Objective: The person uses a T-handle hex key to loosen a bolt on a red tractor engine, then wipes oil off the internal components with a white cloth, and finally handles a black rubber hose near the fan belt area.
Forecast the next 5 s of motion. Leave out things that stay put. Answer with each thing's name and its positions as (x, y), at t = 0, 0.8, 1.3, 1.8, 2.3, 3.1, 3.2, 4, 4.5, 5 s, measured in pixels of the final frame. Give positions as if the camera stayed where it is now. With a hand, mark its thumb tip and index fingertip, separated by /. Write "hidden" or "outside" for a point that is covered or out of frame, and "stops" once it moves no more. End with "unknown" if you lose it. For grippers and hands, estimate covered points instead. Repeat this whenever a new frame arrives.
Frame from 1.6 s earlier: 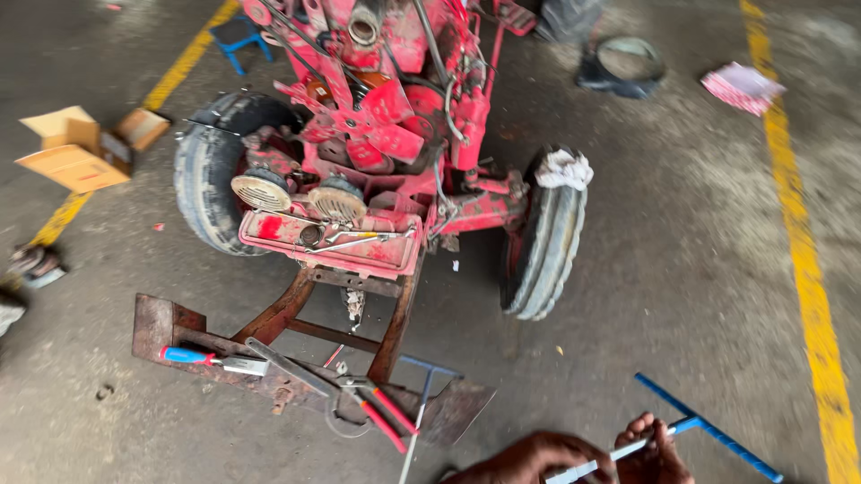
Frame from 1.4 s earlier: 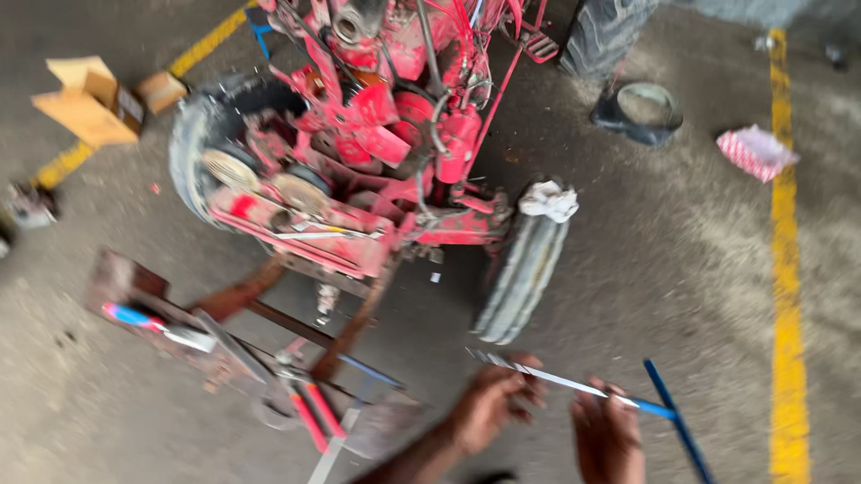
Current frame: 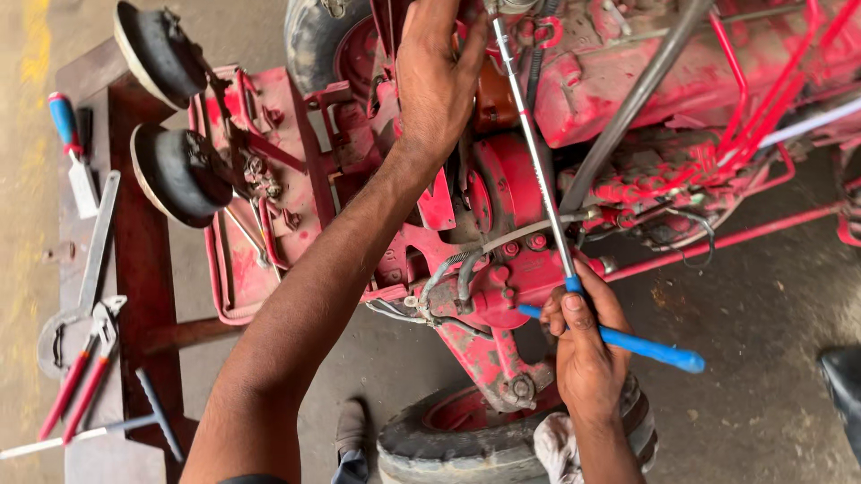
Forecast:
blue T-handle wrench with steel shaft: (545, 192) (534, 184) (531, 192) (557, 192) (555, 196) (550, 185) (553, 181) (565, 185) (574, 183) (572, 196)
left hand: (481, 26)/outside (483, 20)/outside (528, 108)/(510, 88) (558, 115)/(566, 132) (559, 114)/(565, 137) (542, 109)/(546, 127) (546, 107)/(551, 126) (553, 117)/(561, 134) (568, 143)/(568, 164) (569, 134)/(569, 162)
right hand: (574, 302)/(573, 264) (574, 278)/(562, 259) (575, 267)/(549, 261) (559, 321)/(600, 295) (592, 322)/(619, 299) (620, 273)/(588, 281) (625, 296)/(639, 278) (637, 301)/(631, 285) (659, 327)/(683, 295) (603, 291)/(612, 264)

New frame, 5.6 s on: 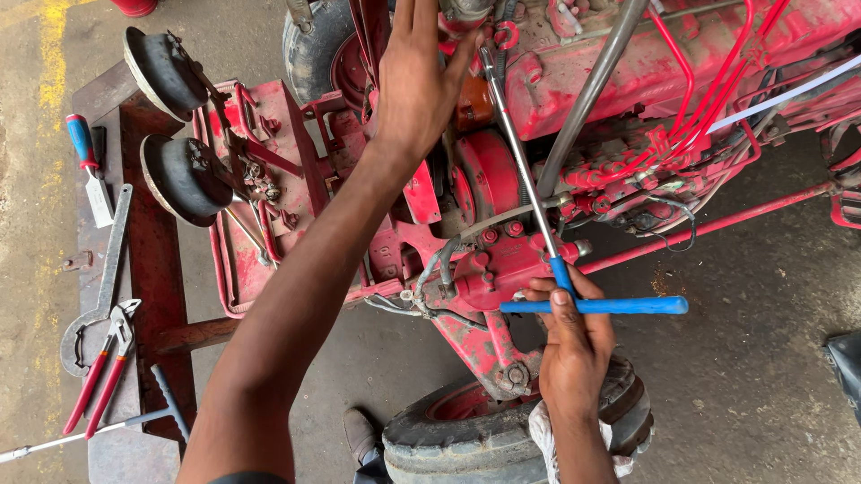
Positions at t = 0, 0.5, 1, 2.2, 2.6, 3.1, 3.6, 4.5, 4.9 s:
blue T-handle wrench with steel shaft: (530, 190) (526, 192) (520, 165) (509, 170) (490, 167) (495, 169) (512, 171) (521, 175) (502, 169)
left hand: (471, 32)/outside (451, 27)/(433, 0) (438, 22)/outside (438, 24)/outside (435, 7)/outside (436, 3)/outside (443, 13)/outside (431, 24)/outside (434, 29)/outside
right hand: (561, 294)/(560, 268) (567, 295)/(567, 268) (561, 270)/(561, 247) (552, 276)/(540, 261) (545, 270)/(523, 258) (529, 284)/(539, 277) (575, 283)/(578, 256) (599, 273)/(555, 289) (562, 266)/(521, 276)

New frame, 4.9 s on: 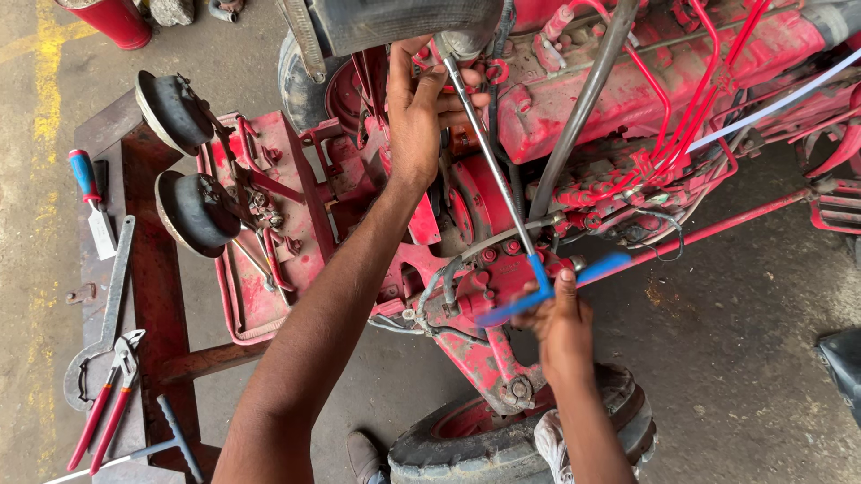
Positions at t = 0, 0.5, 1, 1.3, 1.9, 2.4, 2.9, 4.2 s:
blue T-handle wrench with steel shaft: (504, 188) (494, 185) (499, 186) (494, 181) (497, 184) (493, 187) (479, 206) (489, 185)
left hand: (431, 69)/(431, 34) (420, 62)/(410, 35) (428, 69)/(411, 36) (431, 74)/(404, 32) (426, 79)/(401, 31) (434, 70)/(397, 24) (427, 59)/(406, 16) (425, 71)/(398, 27)
right hand: (570, 275)/(533, 288) (525, 288)/(567, 267) (533, 260)/(535, 249) (524, 263)/(534, 239) (546, 290)/(531, 222) (516, 296)/(528, 232) (550, 301)/(535, 282) (547, 271)/(539, 259)

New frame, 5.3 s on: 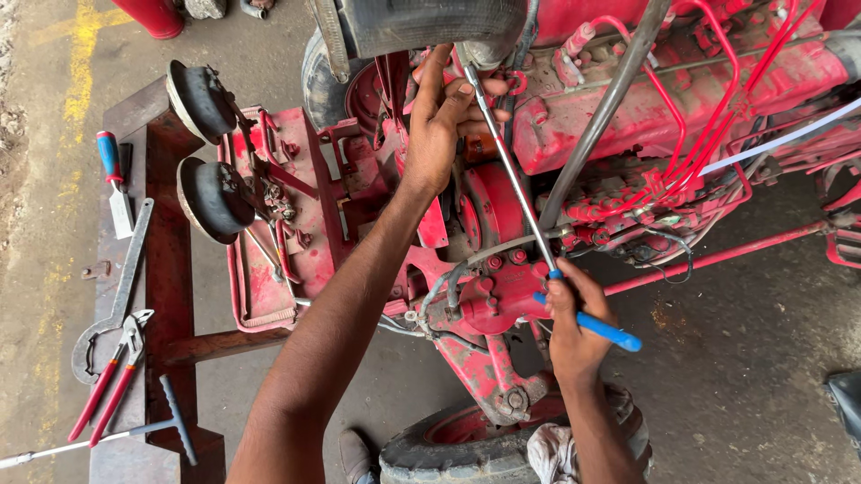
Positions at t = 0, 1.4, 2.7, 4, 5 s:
blue T-handle wrench with steel shaft: (518, 188) (508, 199) (513, 205) stops
left hand: (461, 85)/(445, 42) (470, 93)/(451, 45) (460, 105)/(438, 55) (471, 98)/(448, 51) (475, 94)/(444, 54)
right hand: (556, 287)/(562, 265) (545, 276)/(519, 262) (550, 287)/(540, 267) (546, 294)/(535, 276) (547, 271)/(526, 288)

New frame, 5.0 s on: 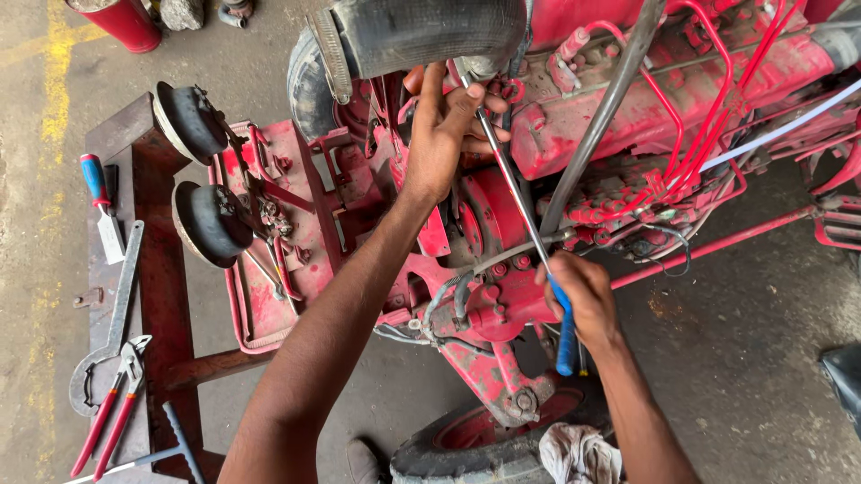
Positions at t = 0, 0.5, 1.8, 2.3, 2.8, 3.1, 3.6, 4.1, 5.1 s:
left hand: (469, 90)/(434, 53) (472, 102)/(444, 56) (475, 114)/(447, 62) (466, 92)/(454, 66) (473, 76)/(479, 103) (486, 84)/(482, 126) (472, 86)/(489, 126) (479, 86)/(486, 117) (472, 89)/(486, 121)
right hand: (556, 259)/(537, 278) (544, 274)/(527, 268) (536, 270)/(525, 262) (530, 280)/(546, 241) (536, 283)/(545, 261) (538, 276)/(532, 272) (534, 289)/(545, 254) (529, 266)/(539, 256) (524, 269)/(536, 263)

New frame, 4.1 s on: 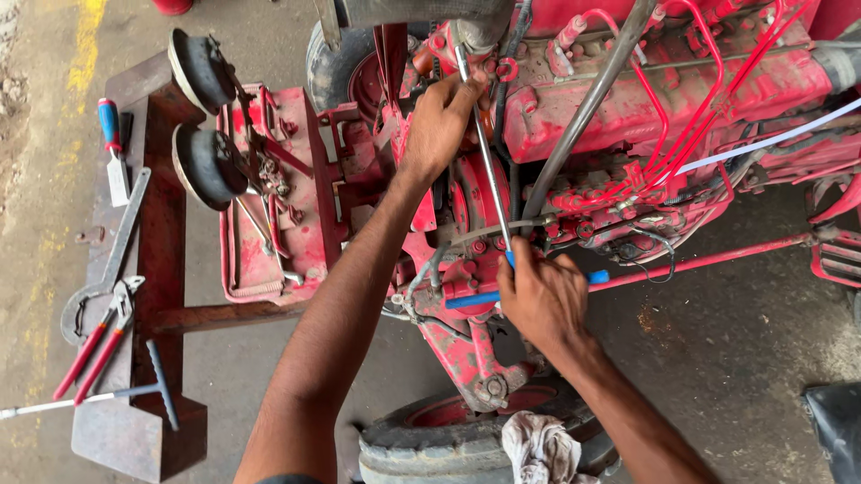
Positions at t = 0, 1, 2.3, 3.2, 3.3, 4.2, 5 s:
left hand: (477, 73)/(481, 106) (469, 74)/(481, 110) (453, 74)/(469, 108) (459, 81)/(463, 112) (456, 76)/(466, 106) (461, 59)/(471, 86) (471, 72)/(474, 113)
right hand: (505, 261)/(516, 252) (499, 262)/(511, 258) (487, 278)/(504, 238) (493, 278)/(507, 257) (488, 277)/(504, 249) (504, 253)/(512, 234) (542, 289)/(545, 281)

